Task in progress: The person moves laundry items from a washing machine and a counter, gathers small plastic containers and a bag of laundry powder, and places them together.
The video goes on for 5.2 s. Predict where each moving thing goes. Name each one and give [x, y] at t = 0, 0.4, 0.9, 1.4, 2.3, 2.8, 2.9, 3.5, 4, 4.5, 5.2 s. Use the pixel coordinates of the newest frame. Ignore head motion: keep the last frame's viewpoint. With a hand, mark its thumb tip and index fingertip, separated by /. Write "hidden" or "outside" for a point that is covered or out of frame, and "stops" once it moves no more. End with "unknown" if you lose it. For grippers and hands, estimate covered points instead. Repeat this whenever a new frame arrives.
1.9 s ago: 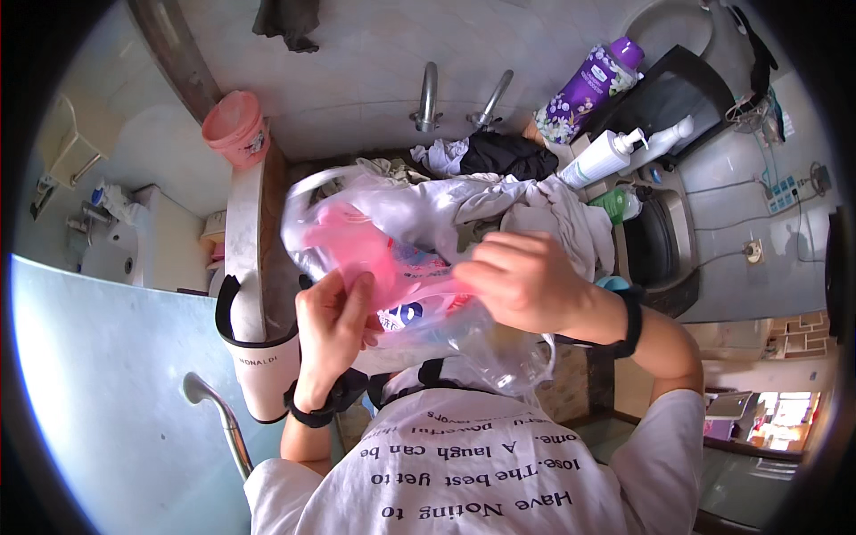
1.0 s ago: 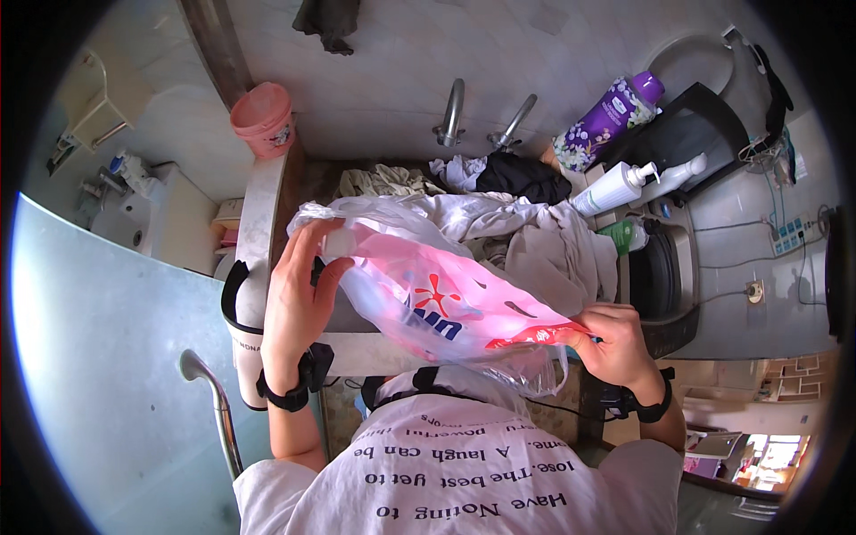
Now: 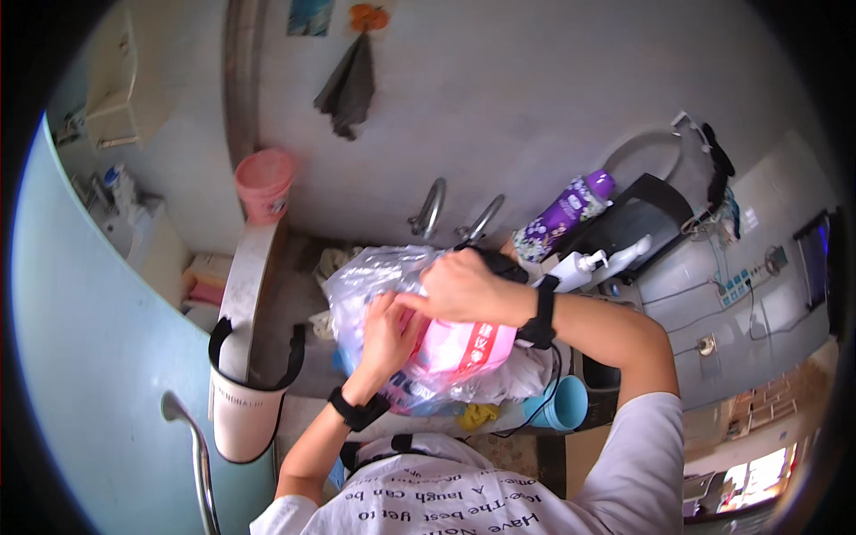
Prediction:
pink OMO laundry powder pouch: [448, 350] [444, 351] [428, 379] [425, 380] [435, 372] [413, 353] [413, 350] [400, 347] [415, 348] [513, 277] [662, 252]
clear plastic bag: [374, 294] [375, 293] [368, 303] [355, 314] [352, 318] [356, 317] [359, 311] [338, 331] [346, 370] [418, 364] [409, 377]
left hand: [422, 315]/[414, 310] [421, 316]/[409, 315] [399, 334]/[405, 341] [394, 340]/[404, 332] [398, 340]/[404, 333] [374, 305]/[380, 297] [383, 315]/[375, 298] [353, 350]/[305, 288] [327, 338]/[329, 311] [391, 392]/[373, 349] [421, 440]/[401, 400]
right hand: [407, 299]/[445, 291] [414, 294]/[441, 288] [406, 331]/[420, 317] [400, 326]/[429, 313] [449, 311]/[425, 307] [448, 383]/[482, 356] [448, 378]/[473, 372] [479, 377]/[500, 367] [519, 351]/[526, 343] [699, 166]/[665, 171] unknown

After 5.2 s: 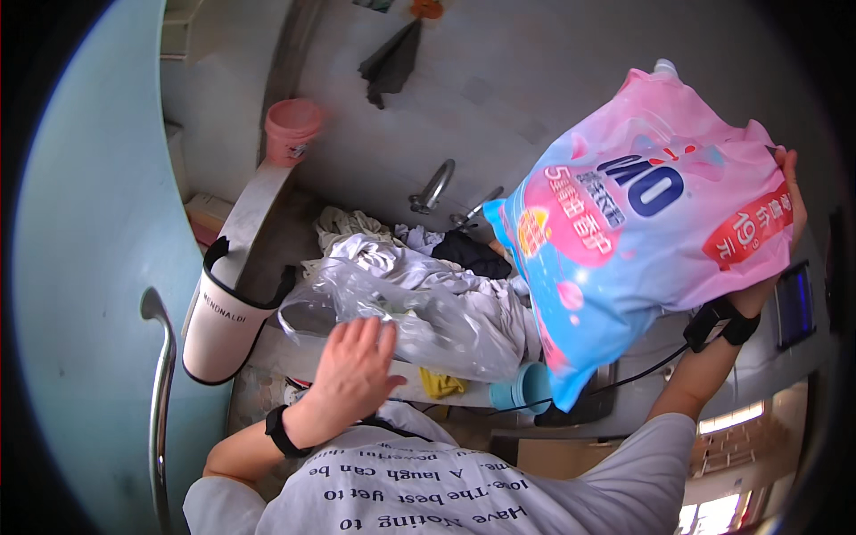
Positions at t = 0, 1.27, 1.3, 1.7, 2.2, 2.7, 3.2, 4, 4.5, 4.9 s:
pink OMO laundry powder pouch: [635, 221] [639, 446] [639, 447] [627, 453] [612, 441] [604, 432] [612, 435] [610, 442] stops
clear plastic bag: [395, 318] [342, 321] stops
left hand: [398, 383]/[385, 337] [549, 464]/[575, 415] [548, 467]/[575, 422] [538, 487]/[557, 468] [519, 497]/[531, 495] [520, 504]/[541, 505] [540, 511]/[558, 502] [552, 498]/[565, 490] [555, 502]/[565, 493] [560, 498]/[570, 482]
right hand: [791, 159]/[774, 154] [710, 470]/[710, 451] [708, 473]/[707, 453] [705, 428]/[698, 426] [663, 386]/[663, 381] [631, 354]/[626, 361] [626, 356]/[624, 370] [687, 409]/[658, 416] [623, 499]/[631, 471] [611, 498]/[618, 473]

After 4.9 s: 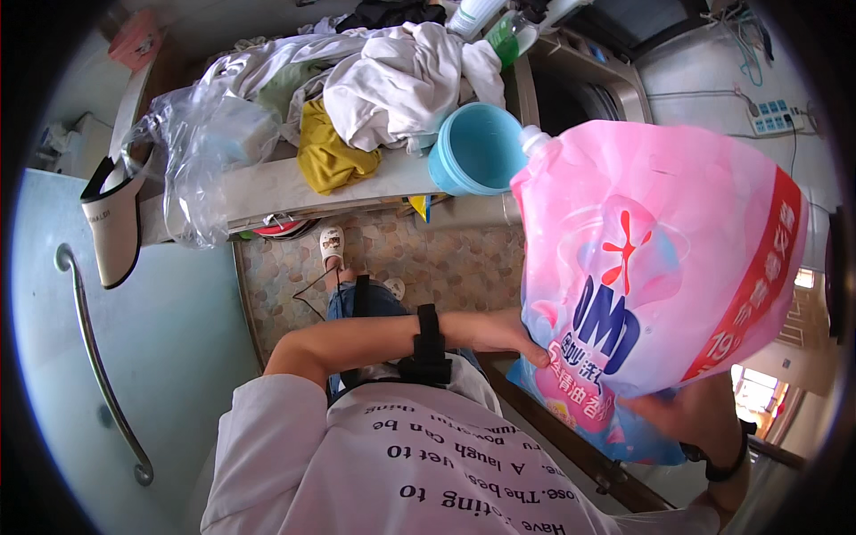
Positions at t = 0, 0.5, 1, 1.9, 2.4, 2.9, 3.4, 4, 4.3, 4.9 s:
pink OMO laundry powder pouch: [642, 281] [648, 280] [671, 264] [651, 266] [657, 250] [661, 240] [669, 239] [664, 228] [663, 213] [658, 240]
left hand: [546, 369]/[576, 333] [530, 325]/[577, 335] [508, 197]/[585, 200] [515, 214]/[585, 229] [527, 208]/[595, 227] [537, 202]/[598, 224] [543, 199]/[605, 226] [534, 200]/[596, 225] [517, 190]/[587, 213] [525, 200]/[594, 230]
right hand: [629, 397]/[650, 346] [684, 356]/[686, 307] [676, 406]/[679, 361] [739, 269]/[745, 221] [758, 226]/[749, 180] [765, 209]/[757, 174] [772, 185]/[743, 163] [762, 159]/[734, 140] [754, 132]/[720, 117] [739, 161]/[713, 149]

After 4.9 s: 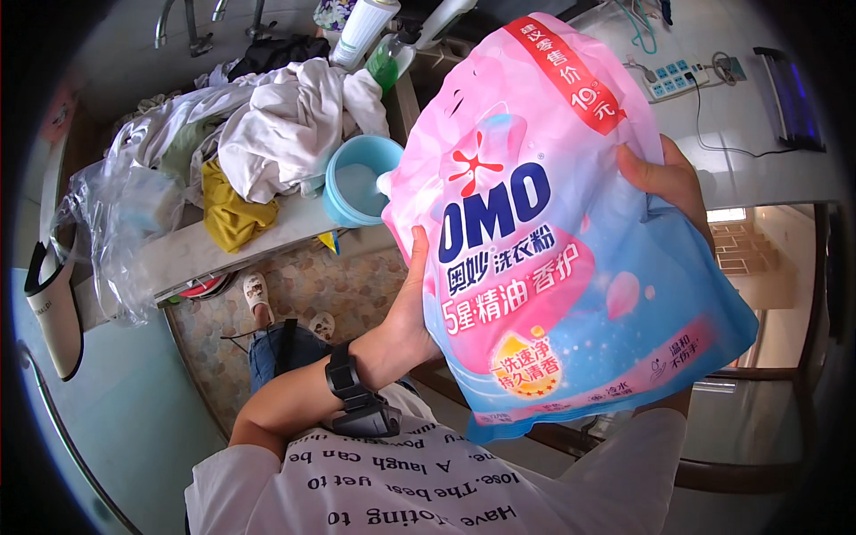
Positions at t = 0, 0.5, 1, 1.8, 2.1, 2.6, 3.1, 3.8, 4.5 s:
pink OMO laundry powder pouch: [548, 234] [541, 229] [545, 219] [550, 220] [545, 217] [551, 229] [541, 199] [564, 224] [558, 219]
left hand: [416, 224]/[489, 235] [398, 223]/[469, 230] [408, 207]/[481, 217] [412, 200]/[488, 215] [410, 200]/[485, 217] [422, 216]/[491, 231] [404, 194]/[488, 214] [426, 212]/[507, 236] [419, 208]/[495, 231]
right hand: [618, 145]/[595, 137] [589, 127]/[574, 126] [615, 125]/[597, 125] [629, 129]/[609, 121] [620, 117]/[598, 118] [609, 119]/[591, 124] [610, 99]/[594, 105] [636, 133]/[613, 123] [656, 151]/[632, 131]

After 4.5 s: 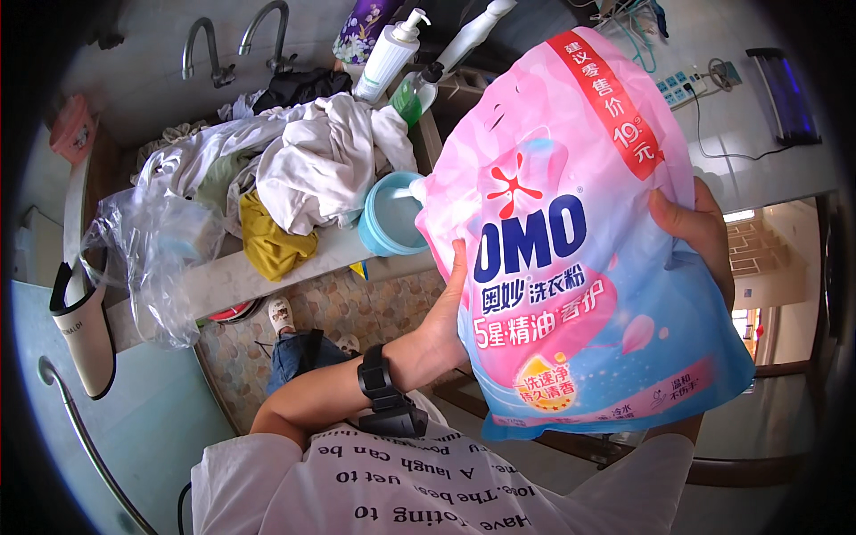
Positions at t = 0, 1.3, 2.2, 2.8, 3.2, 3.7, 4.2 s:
pink OMO laundry powder pouch: [575, 247] [596, 262] [584, 261] [563, 247] [575, 274] [575, 258] [569, 270]
left hand: [454, 241]/[520, 257] [484, 273]/[542, 289] [481, 268]/[536, 287] [460, 261]/[516, 275] unknown
right hand: [654, 189]/[635, 168] [670, 171]/[654, 164] [661, 187]/[639, 176] [637, 168]/[617, 165] [643, 198]/[629, 190] [662, 219]/[647, 203] [647, 218]/[631, 194]

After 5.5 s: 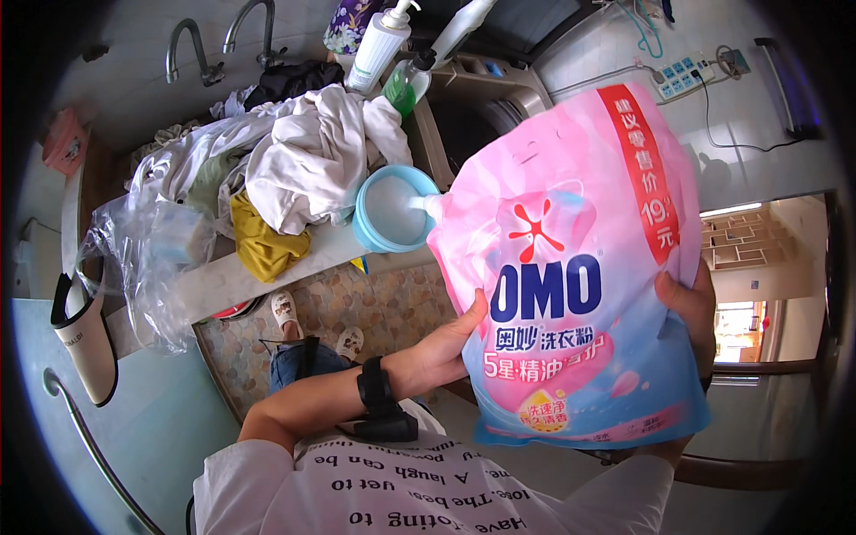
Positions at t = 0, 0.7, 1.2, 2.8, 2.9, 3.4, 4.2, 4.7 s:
pink OMO laundry powder pouch: [572, 274] [546, 307] [539, 326] [340, 205] stops
small white screw cap: hidden hidden hidden hidden hidden [583, 230] [246, 50] [246, 48]
left hand: [480, 288]/[518, 303] [469, 297]/[485, 308] [481, 300]/[486, 276] [253, 142]/[260, 136] [254, 141]/[263, 134] [266, 135]/[278, 128] [270, 144]/[283, 134] [272, 147]/[280, 140]
right hand: [659, 272]/[652, 245] [594, 362]/[604, 330] [537, 399]/[534, 390] [390, 297]/[399, 265] [436, 295]/[435, 274] [602, 256]/[571, 177] [264, 62]/[234, 64] [244, 68]/[264, 53]

